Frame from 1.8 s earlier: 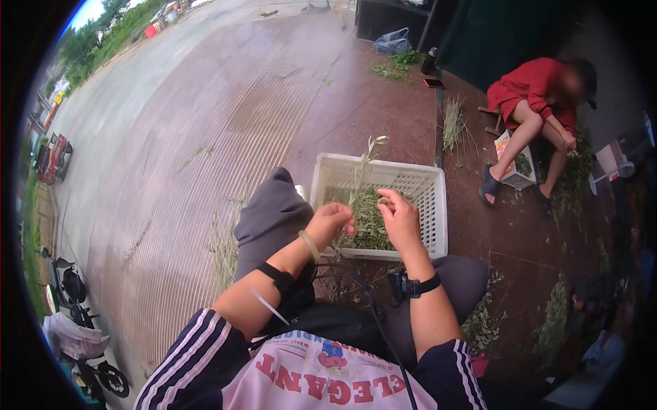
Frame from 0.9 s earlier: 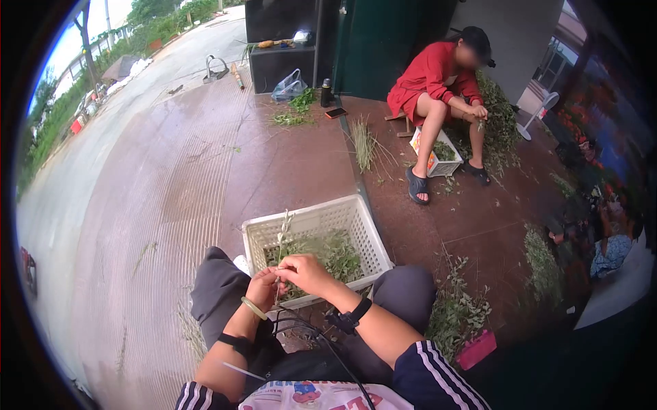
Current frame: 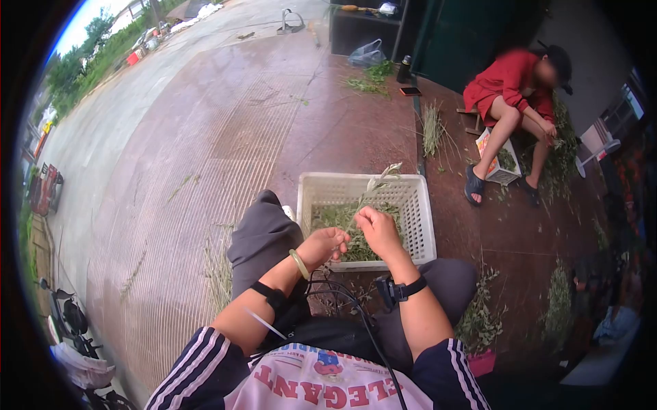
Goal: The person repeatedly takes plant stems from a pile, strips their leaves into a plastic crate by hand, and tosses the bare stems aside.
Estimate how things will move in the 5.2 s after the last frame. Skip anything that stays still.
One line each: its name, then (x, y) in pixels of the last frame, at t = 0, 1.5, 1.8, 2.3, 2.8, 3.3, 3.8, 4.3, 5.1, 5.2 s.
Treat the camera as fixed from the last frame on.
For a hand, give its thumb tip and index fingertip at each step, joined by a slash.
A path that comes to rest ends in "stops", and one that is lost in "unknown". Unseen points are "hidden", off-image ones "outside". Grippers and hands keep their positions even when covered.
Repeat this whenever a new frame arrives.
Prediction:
thin plant stem with gray-green leaves: (359, 210) (351, 226) (356, 206) (374, 216) (368, 225) (364, 205) (354, 185) (364, 191) (381, 193) (383, 191)
left hand: (344, 236)/(347, 241) (349, 233)/(350, 235) (345, 226)/(345, 229) (351, 243)/(352, 244) (353, 254)/(362, 248) (361, 193)/(364, 196) (353, 171)/(351, 175) (363, 179)/(358, 182) (373, 191)/(370, 194) (374, 191)/(371, 193)
right hand: (358, 218)/(360, 219) (352, 226)/(355, 226) (378, 205)/(378, 202) (385, 201)/(384, 204) (385, 198)/(386, 197) (373, 203)/(371, 201) (365, 204)/(366, 203) (373, 197)/(374, 193) (383, 192)/(381, 194) (385, 190)/(384, 192)

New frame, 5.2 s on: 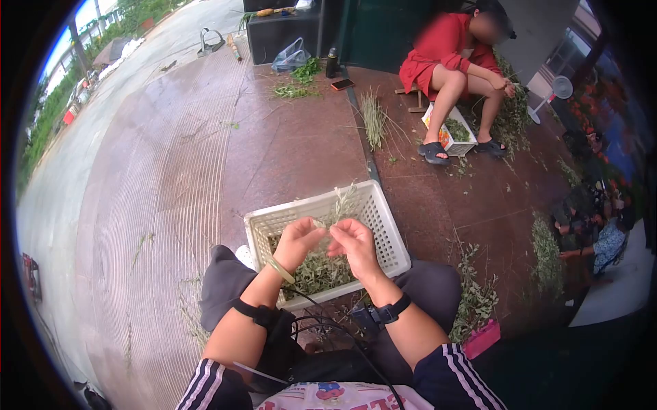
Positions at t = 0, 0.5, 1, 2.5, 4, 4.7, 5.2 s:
thin plant stem with gray-green leaves: (334, 228) (350, 227) (339, 233) (451, 259) (454, 304) (437, 299) (376, 331)
left hand: (323, 230)/(320, 233) (312, 220)/(318, 218) (325, 233)/(324, 234) (234, 249)/(233, 246) (248, 313)/(237, 292) (314, 400)/(325, 380) (366, 344)/(367, 330)
right hand: (334, 227)/(334, 229) (348, 222)/(347, 224) (340, 226)/(340, 226) (464, 241)/(463, 236) (472, 296)/(472, 294) (435, 299)/(434, 297) (375, 315)/(373, 313)

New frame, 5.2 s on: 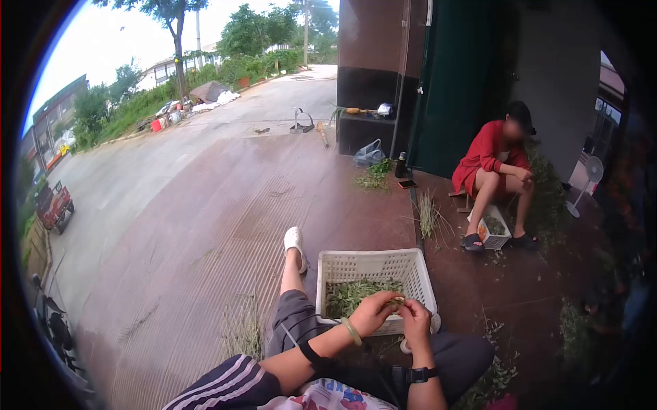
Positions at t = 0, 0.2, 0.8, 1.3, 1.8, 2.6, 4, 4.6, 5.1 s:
thin plant stem with gray-green leaves: (402, 311) (403, 313) (400, 312) (414, 312) (390, 303) (388, 310) (403, 305) (400, 305) (420, 309)
left hand: (395, 307)/(397, 296) (390, 301)/(392, 293) (387, 302)/(387, 296) (380, 296)/(379, 294) (380, 298)/(380, 297) (385, 305)/(383, 302) (390, 297)/(389, 296) (390, 299)/(387, 297) (384, 284)/(387, 281)
right hand: (403, 307)/(402, 305) (403, 309)/(402, 307) (402, 310)/(400, 310) (422, 305)/(420, 306) (401, 291)/(405, 284) (391, 306)/(389, 304) (403, 304)/(401, 302) (402, 306)/(402, 307) (421, 306)/(421, 307)

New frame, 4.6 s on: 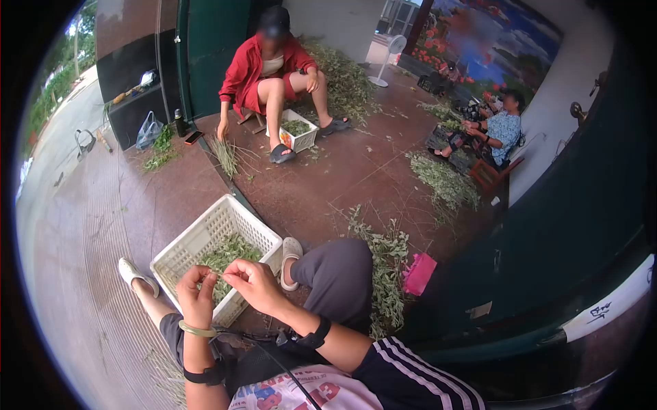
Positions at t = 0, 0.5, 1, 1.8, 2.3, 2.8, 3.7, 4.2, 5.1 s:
thin plant stem with gray-green leaves: (226, 277) (246, 268) (235, 279) (280, 284) (230, 270) (229, 299) (299, 242) (267, 251) (99, 312)
left hand: (213, 277)/(209, 278) (194, 268)/(196, 263) (226, 276)/(226, 282) (163, 239)/(156, 229) (224, 274)/(221, 271) (220, 302)/(212, 301) (190, 254)/(176, 224) (213, 291)/(221, 293) (94, 300)/(105, 303)
right hand: (227, 276)/(229, 277) (244, 264)/(246, 264) (238, 274)/(239, 271) (266, 249)/(266, 252) (233, 273)/(231, 272) (238, 298)/(236, 296) (310, 237)/(305, 236) (307, 236)/(300, 235) (304, 241)/(301, 238)

